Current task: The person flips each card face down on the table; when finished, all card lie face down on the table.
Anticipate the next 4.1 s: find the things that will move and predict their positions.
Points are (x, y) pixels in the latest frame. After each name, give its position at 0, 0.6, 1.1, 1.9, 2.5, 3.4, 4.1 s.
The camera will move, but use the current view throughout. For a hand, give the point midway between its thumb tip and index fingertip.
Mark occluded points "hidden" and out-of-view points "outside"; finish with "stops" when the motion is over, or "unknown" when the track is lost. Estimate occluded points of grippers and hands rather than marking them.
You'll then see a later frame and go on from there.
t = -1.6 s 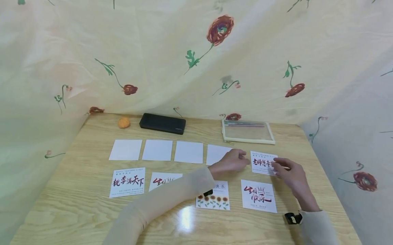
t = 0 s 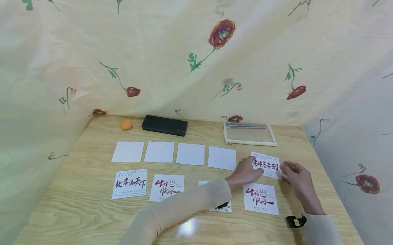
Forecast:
white card with red 老师您辛苦了 lettering: (266, 165) (268, 163) (267, 161) (266, 159) (261, 160) (258, 165) (256, 165)
left hand: (266, 163) (270, 163) (274, 157) (270, 154) (257, 161) (256, 170) (257, 167)
right hand: (291, 163) (292, 157) (283, 158) (278, 159) (279, 161) (277, 166) (276, 164)

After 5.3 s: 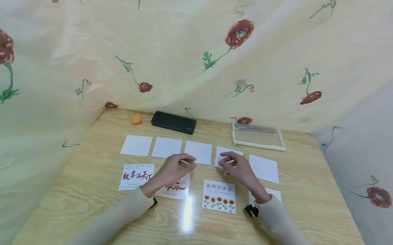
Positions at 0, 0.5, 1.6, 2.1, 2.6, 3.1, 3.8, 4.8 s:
white card with red 桃李满天下 lettering: (136, 177) (136, 177) (136, 177) (137, 176) (138, 174) (138, 173) (141, 172) (138, 169)
left hand: (202, 163) (169, 161) (135, 161) (133, 164) (135, 164) (140, 166) (150, 168) (133, 159)
right hand: (226, 159) (198, 162) (159, 168) (158, 169) (161, 168) (162, 164) (155, 167) (160, 164)

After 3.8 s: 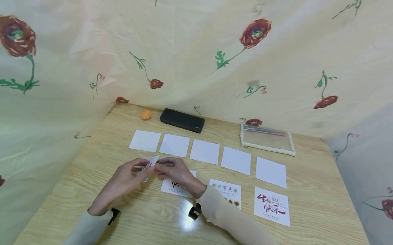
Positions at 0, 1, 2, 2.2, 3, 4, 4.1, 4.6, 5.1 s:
left hand: (158, 165) (142, 154) (142, 160) (142, 160) (148, 157) (175, 168) (175, 168) (177, 171) (179, 172)
right hand: (162, 164) (168, 161) (170, 160) (170, 159) (187, 157) (210, 171) stops

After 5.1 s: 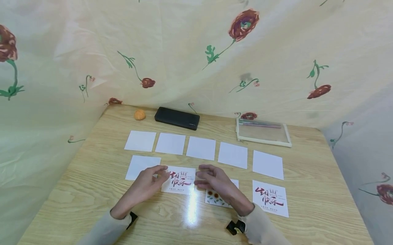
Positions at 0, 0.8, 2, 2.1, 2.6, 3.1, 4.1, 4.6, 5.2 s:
white birthday card with red lettering: (179, 180) (181, 179) (184, 166) (183, 165) (182, 168) (181, 171) stops
left hand: (175, 171) (188, 176) (178, 162) (176, 162) (174, 167) (174, 170) (179, 172) (200, 179) (214, 185)
right hand: (205, 170) (201, 172) (203, 167) (204, 167) (204, 168) (202, 168) (209, 168) (229, 170) (248, 179)

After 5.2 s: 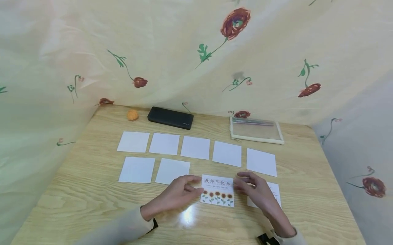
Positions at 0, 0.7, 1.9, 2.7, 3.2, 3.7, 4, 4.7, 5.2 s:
white card with sunflowers: (217, 191) (217, 191) (217, 189) (219, 187) (217, 181) (213, 180) stops
left hand: (208, 184) (212, 183) (218, 184) (224, 181) (213, 172) (207, 172) (206, 174) (207, 178) (212, 177)
right hand: (242, 177) (242, 179) (241, 180) (229, 180) (237, 175) (235, 173) (235, 173) (232, 173) (237, 174)

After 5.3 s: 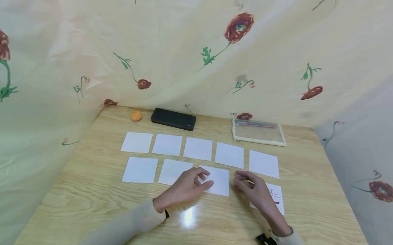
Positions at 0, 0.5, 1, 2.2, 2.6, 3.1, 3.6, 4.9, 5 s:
white birthday card with red lettering: (266, 197) (266, 197) (266, 197) (266, 197) (266, 197) (264, 197) (263, 197) (258, 189) (258, 189)
left hand: (217, 179) (238, 190) (254, 197) (265, 194) (266, 195) (262, 194) (261, 194) (265, 187) (263, 184)
right hand: (241, 176) (257, 182) (275, 187) (290, 190) (290, 190) (293, 188) (289, 188) (269, 185) (270, 185)

